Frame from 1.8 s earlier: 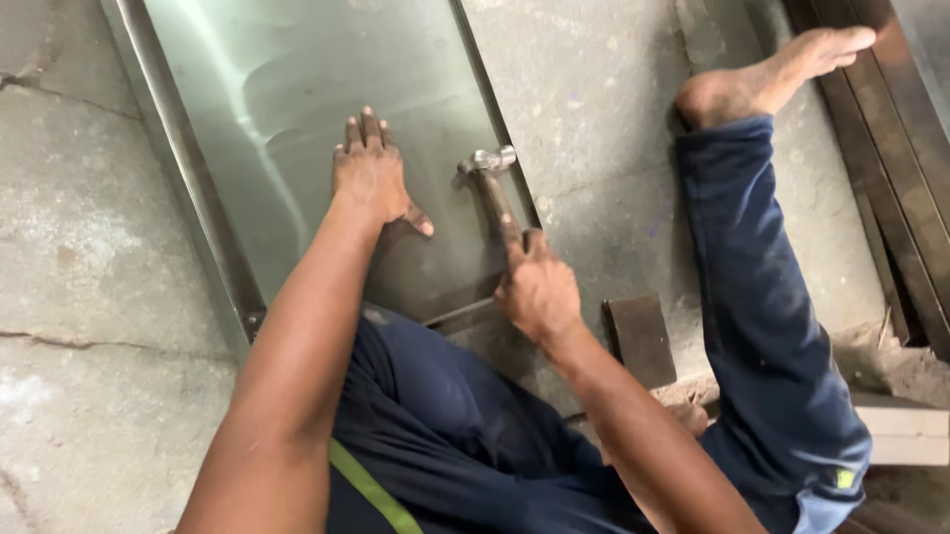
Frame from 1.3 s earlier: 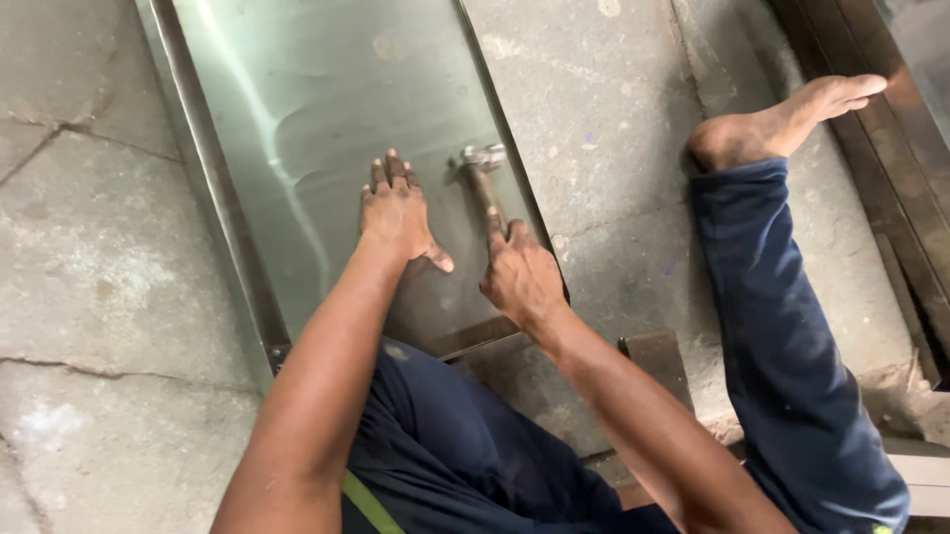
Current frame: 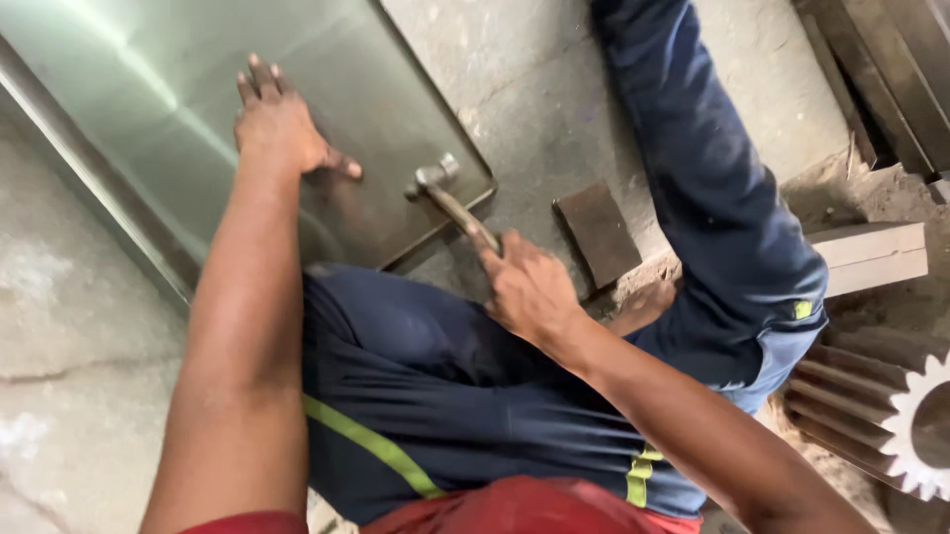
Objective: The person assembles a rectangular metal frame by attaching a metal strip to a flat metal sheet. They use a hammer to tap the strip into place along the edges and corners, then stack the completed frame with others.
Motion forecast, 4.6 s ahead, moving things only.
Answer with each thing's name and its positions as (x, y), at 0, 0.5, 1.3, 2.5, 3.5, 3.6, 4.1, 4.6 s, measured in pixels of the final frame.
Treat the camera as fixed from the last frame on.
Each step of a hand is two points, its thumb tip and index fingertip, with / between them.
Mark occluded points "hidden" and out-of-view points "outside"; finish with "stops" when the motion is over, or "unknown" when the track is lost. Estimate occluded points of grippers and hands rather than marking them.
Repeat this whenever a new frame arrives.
wooden-handled ball-peen hammer: (473, 230) (540, 270) (447, 277) (356, 2) (624, 210) (611, 201) (549, 201) (444, 229)
rectangular sheet-metal panel with folded edges: (223, 67) (198, 56) (247, 109) (237, 90) (148, 142) (101, 123) (112, 192) (147, 128)
left hand: (353, 184)/(267, 68) (469, 249)/(444, 233) (388, 242)/(316, 147) (380, 240)/(302, 135) (293, 199)/(278, 198) (278, 164)/(238, 160) (312, 229)/(297, 221) (361, 87)/(355, 30)
right hand: (495, 294)/(480, 221) (549, 311)/(551, 257) (477, 318)/(449, 255) (362, 66)/outside (625, 224)/(624, 178) (608, 222)/(614, 181) (543, 219)/(549, 175) (445, 221)/(436, 213)

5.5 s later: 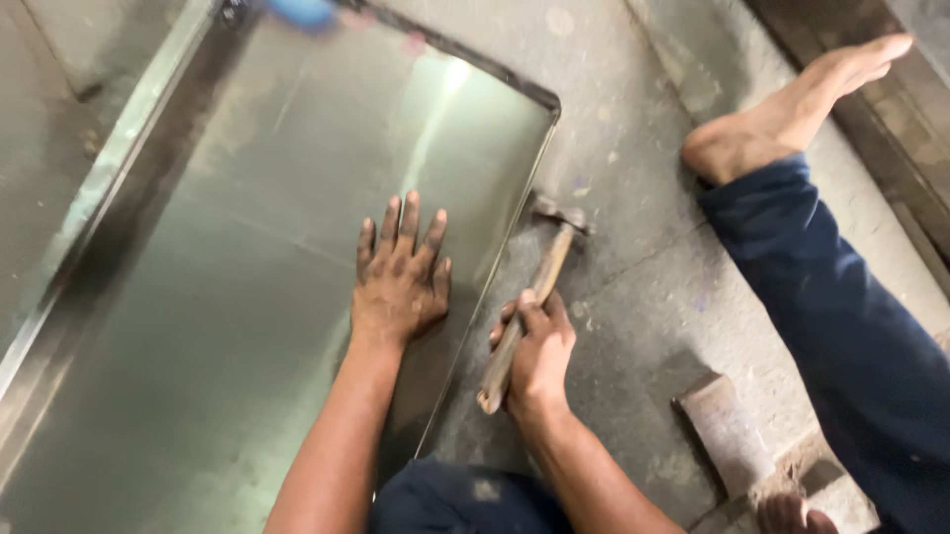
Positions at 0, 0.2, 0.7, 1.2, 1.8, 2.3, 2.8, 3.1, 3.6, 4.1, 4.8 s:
wooden-handled ball-peen hammer: (534, 297) (556, 235) (566, 228) (647, 464) (754, 489) (680, 432) (624, 227) (606, 145) (570, 137) (575, 155) (620, 222)
rectangular sheet-metal panel with folded edges: (237, 341) (237, 341) (237, 341) (199, 445) (224, 353) (219, 310) stops
left hand: (447, 263)/(441, 209) (446, 255)/(441, 202) (442, 250)/(432, 199) (536, 300)/(501, 285) (464, 414)/(440, 390) (530, 373)/(496, 234) (512, 330)/(483, 212) (487, 251)/(458, 109) (492, 263)/(463, 123) (490, 264)/(457, 126) (490, 260)/(455, 132)
right hand: (527, 295)/(519, 294) (550, 233)/(541, 236) (555, 230)/(551, 245) (641, 437)/(630, 404) (751, 504)/(722, 469) (692, 442)/(676, 407) (613, 248)/(613, 206) (591, 168)/(605, 124) (565, 138)/(575, 100) (569, 170)/(577, 132) (613, 249)/(616, 206)

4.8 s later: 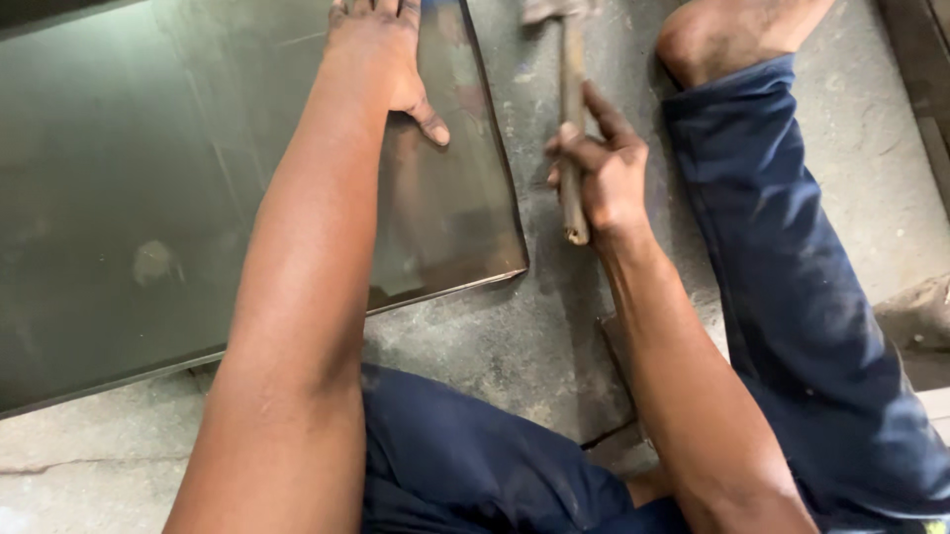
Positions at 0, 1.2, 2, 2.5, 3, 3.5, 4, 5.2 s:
wooden-handled ball-peen hammer: (572, 111) (451, 78) (586, 65) (605, 172) (598, 236) (605, 274) (533, 291) (553, 328)
left hand: (434, 144)/outside (452, 141)/(356, 6) (461, 143)/(353, 12) (472, 168)/(395, 59) (477, 239)/(435, 125) (475, 234)/(427, 123) (466, 228)/(430, 130) (468, 237)/(430, 114)
right hand: (558, 138)/(573, 95) (488, 124)/(449, 69) (560, 91)/(583, 44) (597, 197)/(610, 146) (589, 266)/(607, 212) (578, 307)/(599, 249) (571, 362)/(532, 296) (573, 382)/(564, 327)

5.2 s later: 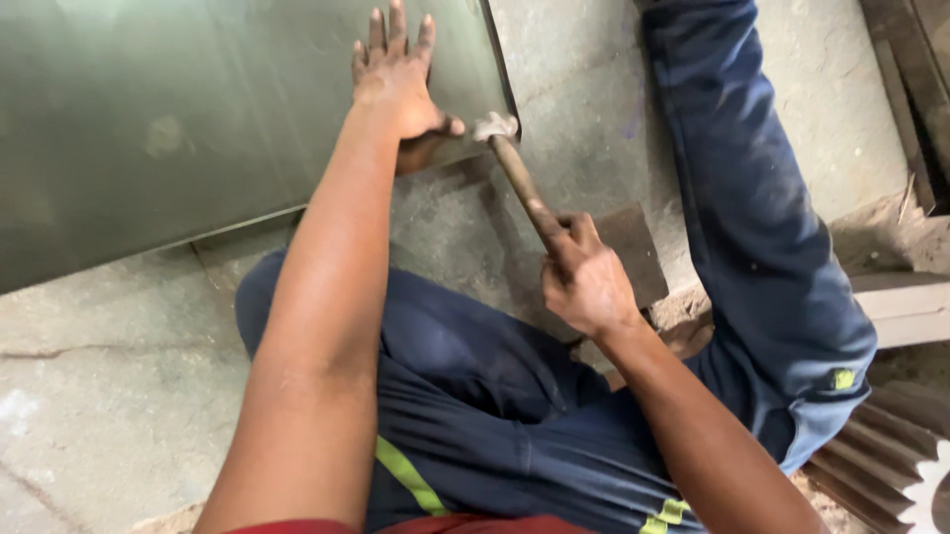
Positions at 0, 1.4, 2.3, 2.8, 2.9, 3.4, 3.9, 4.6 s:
wooden-handled ball-peen hammer: (533, 202) (516, 102) (561, 78) (565, 71) (555, 72) (590, 157) (601, 197) (625, 211)
rectangular sheet-metal panel with folded edges: (160, 67) (160, 67) (160, 67) (160, 67) (160, 67) (160, 67) (160, 67) (82, 68)
left hand: (458, 138)/(425, 14) (459, 136)/outside (459, 138)/(411, 7) (454, 134)/outside (455, 133)/outside (458, 133)/outside (458, 127)/outside (448, 183)/(416, 152)
right hand: (551, 259)/(542, 196) (527, 187)/(514, 107) (561, 115)/(569, 71) (560, 104)/(564, 58) (562, 105)/(566, 60) (609, 183)/(602, 142) (612, 219)/(603, 175) (633, 211)/(650, 193)

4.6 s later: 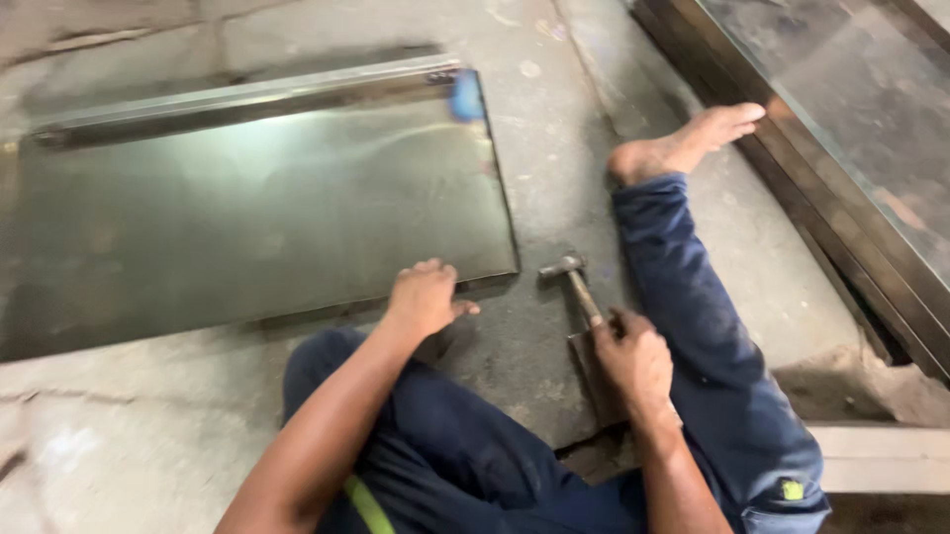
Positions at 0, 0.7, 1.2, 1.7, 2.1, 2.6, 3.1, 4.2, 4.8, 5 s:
wooden-handled ball-peen hammer: (592, 313) (559, 355) (559, 341) stops
rectangular sheet-metal panel with folded edges: (252, 208) (379, 52) outside (243, 209) (231, 215) (284, 177) (272, 204) (352, 156) (339, 135) (335, 140)
left hand: (466, 299)/(445, 276) (459, 44)/outside outside (91, 318)/(137, 309) (410, 169)/(365, 58) (473, 113)/(449, 8) (527, 95)/(453, 46) (417, 29)/(406, 67) (236, 24)/(228, 61) (181, 46)/(168, 74)
right hand: (602, 318)/(617, 310) (521, 329)/(549, 294) (620, 83)/(701, 12) (363, 151)/(368, 8) (416, 109)/outside (490, 97)/outside outside/(523, 1) (433, 1)/(464, 13) outside/(453, 17) outside/(459, 15)

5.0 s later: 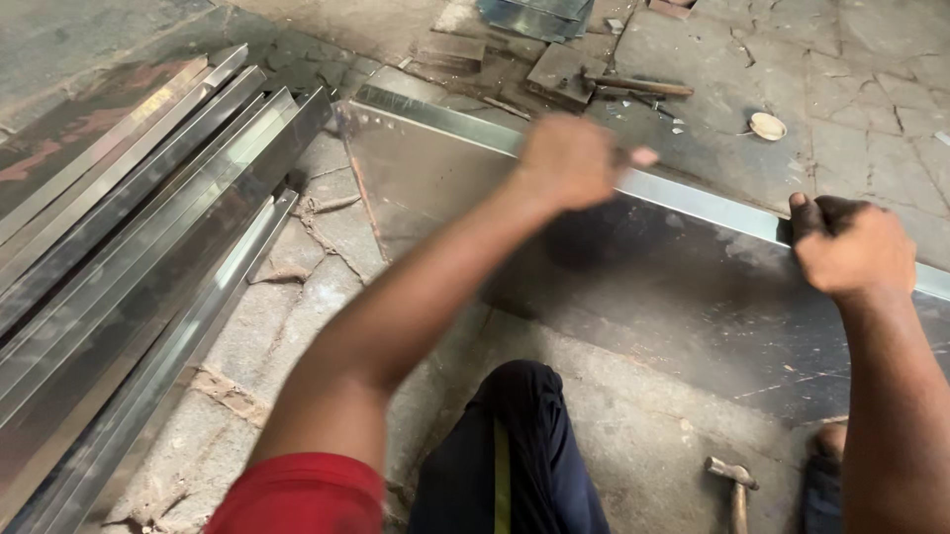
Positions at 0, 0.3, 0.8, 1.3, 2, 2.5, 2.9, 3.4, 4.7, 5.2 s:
rectangular sheet-metal panel with folded edges: (631, 249) (615, 248) (601, 251) (599, 244) (623, 256) (587, 245) (558, 220) (600, 242) (596, 232) (565, 234)
left hand: (633, 156)/(595, 161) (589, 134)/(538, 141) (481, 100)/(426, 125) (452, 81)/(408, 106) (603, 210)/(557, 163) (484, 147)/(442, 128) (625, 218)/(595, 149) (618, 218)/(586, 148) (637, 216)/(598, 156) (624, 243)/(611, 145)
right hand: (799, 202)/(806, 232) (796, 198)/(803, 222) (794, 197)/(795, 228) (791, 199)/(801, 222) (781, 231)/(784, 231) (804, 244)/(803, 239) (725, 220)/(763, 191) (807, 268)/(924, 221) (878, 208)/(875, 221) (730, 256)/(828, 202)

